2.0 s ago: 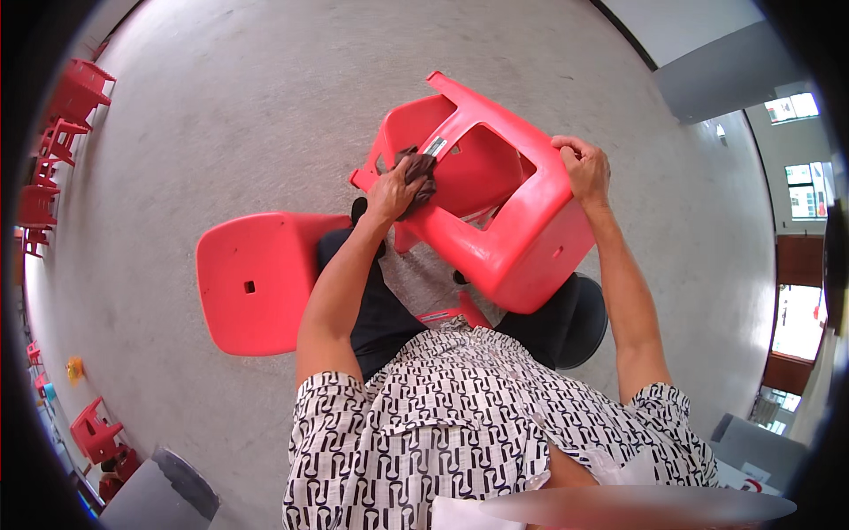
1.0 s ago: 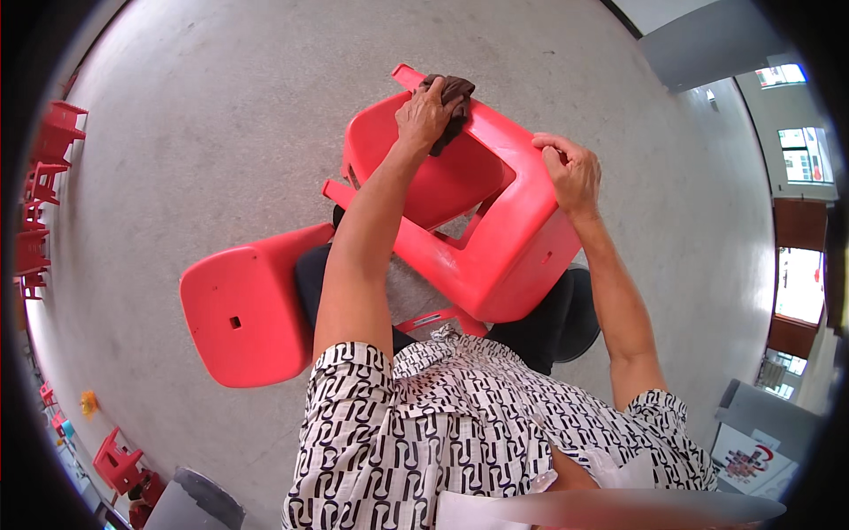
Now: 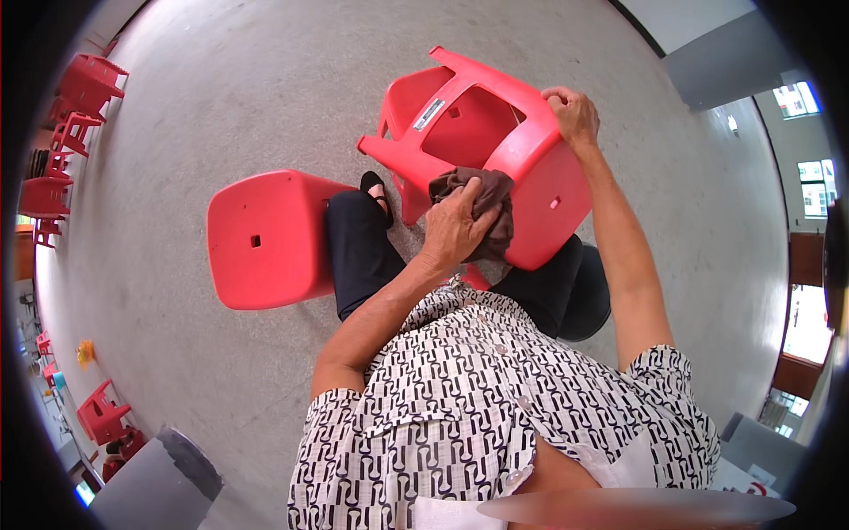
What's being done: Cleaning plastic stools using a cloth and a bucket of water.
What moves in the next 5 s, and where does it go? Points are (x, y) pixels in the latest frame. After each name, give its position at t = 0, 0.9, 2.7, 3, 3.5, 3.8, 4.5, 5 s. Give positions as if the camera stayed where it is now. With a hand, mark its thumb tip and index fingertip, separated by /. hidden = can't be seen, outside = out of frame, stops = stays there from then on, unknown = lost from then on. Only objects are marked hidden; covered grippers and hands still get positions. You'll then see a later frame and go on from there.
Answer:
dark brown cloth: (484, 205) (464, 214) (438, 214) (438, 217) (444, 214) (438, 212) (427, 211) (431, 209)
left hand: (490, 204)/(472, 185) (467, 214)/(449, 200) (445, 200)/(421, 178) (446, 206)/(429, 178) (458, 210)/(439, 179) (452, 204)/(441, 182) (434, 197)/(421, 175) (443, 197)/(422, 176)

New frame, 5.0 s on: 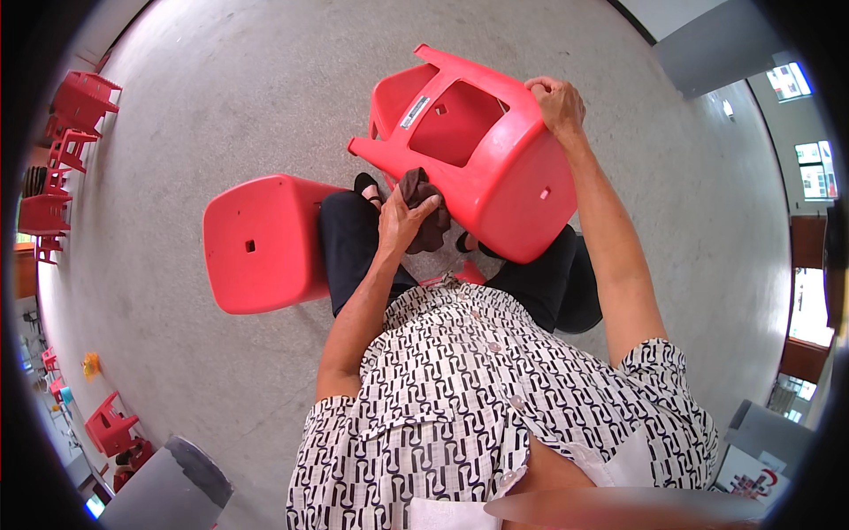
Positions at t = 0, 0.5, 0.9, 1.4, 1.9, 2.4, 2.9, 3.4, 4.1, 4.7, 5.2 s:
dark brown cloth: (426, 211) (425, 208) (420, 202) (452, 198) (442, 182) (449, 183) (455, 189) (438, 187) (459, 210) (465, 212) (453, 210)
left hand: (437, 198)/(416, 177) (435, 196)/(416, 174) (425, 192)/(408, 168) (469, 191)/(453, 160) (454, 179)/(435, 149) (462, 186)/(444, 149) (467, 190)/(446, 152) (446, 183)/(423, 157) (479, 218)/(451, 207) (483, 221)/(451, 199) (458, 209)/(441, 184)

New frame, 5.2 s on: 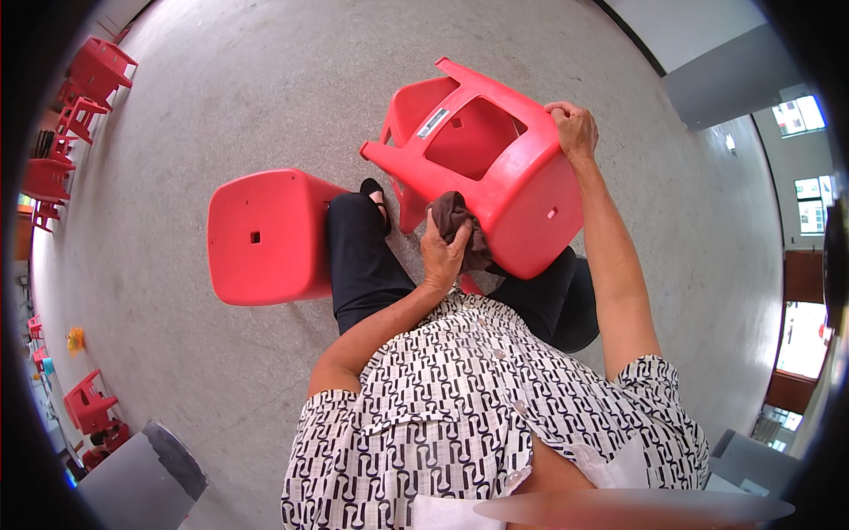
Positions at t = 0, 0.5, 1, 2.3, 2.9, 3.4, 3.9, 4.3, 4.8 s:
red plastic stool: (503, 172) (502, 172) (502, 173) (501, 174) (502, 177) (507, 192) (506, 191) (502, 207) (511, 183)
dark brown cloth: (459, 225) (453, 225) (448, 226) (443, 229) (430, 214) (423, 204) (381, 183) (355, 198) (463, 216)
left hand: (463, 224)/(449, 199) (457, 222)/(442, 200) (454, 220)/(436, 203) (448, 219)/(429, 202) (432, 196)/(417, 184) (420, 183)/(405, 172) (381, 165)/(365, 174) (364, 183)/(343, 192) (462, 209)/(462, 185)
right hand: (555, 109)/(547, 108) (556, 110)/(547, 109) (557, 110)/(547, 110) (556, 111)/(547, 109) (560, 114)/(551, 112) (577, 120)/(570, 117) (609, 140)/(596, 134) (594, 154)/(580, 150) (567, 118)/(562, 116)

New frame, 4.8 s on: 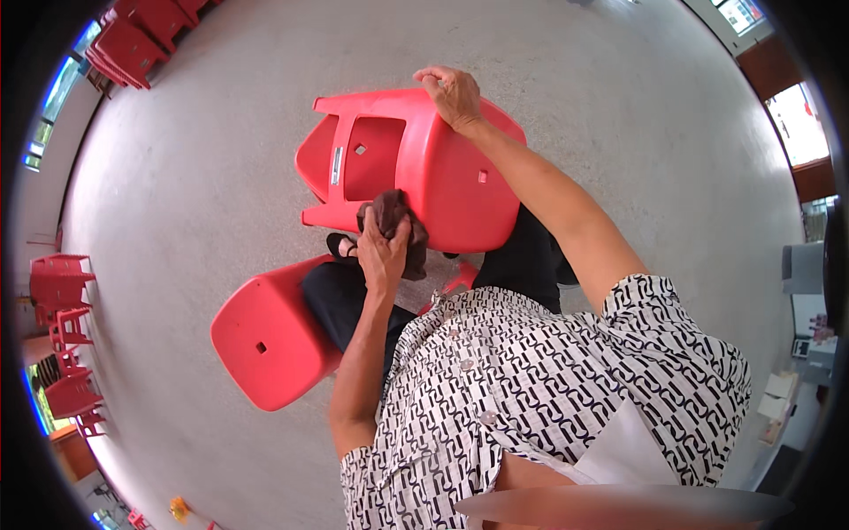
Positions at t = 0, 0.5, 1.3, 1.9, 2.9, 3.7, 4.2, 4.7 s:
red plastic stool: (418, 170) (396, 179) (408, 143) (362, 100) (374, 215) (371, 244) (365, 244) (356, 251)
dark brown cloth: (397, 228) (371, 232) (315, 251) (305, 259) hidden (345, 258) (393, 264) (427, 281)
left hand: (392, 222)/(378, 202) (374, 211)/(363, 194) (321, 221)/(323, 189) (319, 253)/(315, 202) (393, 332)/(381, 316) (347, 247)/(335, 234) (406, 260)/(398, 242) (430, 300)/(430, 271)
right hand: (425, 77)/(422, 77) (503, 164)/(491, 165) (507, 82)/(494, 63) (538, 15)/(506, 16) (469, 106)/(455, 84) (316, 101)/(351, 112) (308, 103)/(335, 118) (314, 106)/(346, 123)

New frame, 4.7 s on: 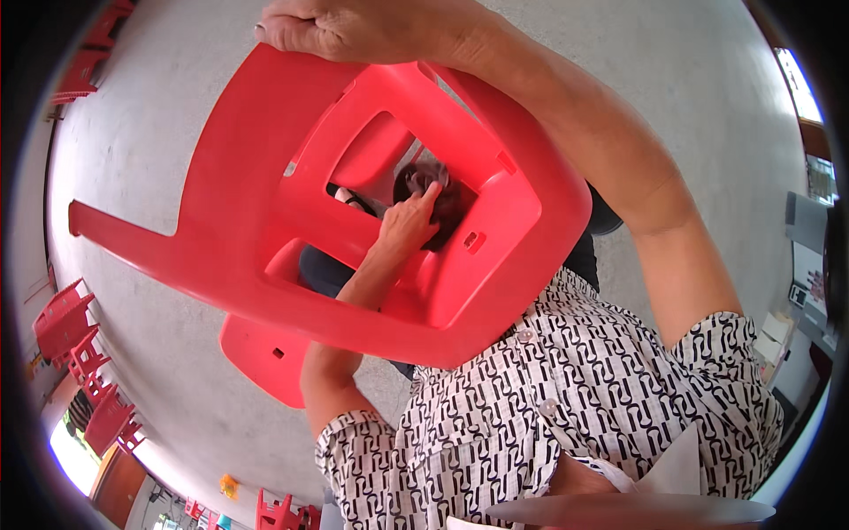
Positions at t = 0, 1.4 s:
red plastic stool: (365, 219) (374, 198)
dark brown cloth: (431, 199) (325, 161)
left hand: (435, 220)/(434, 188) (335, 151)/(312, 144)
right hand: (271, 20)/(326, 34) (268, 6)/(319, 14)

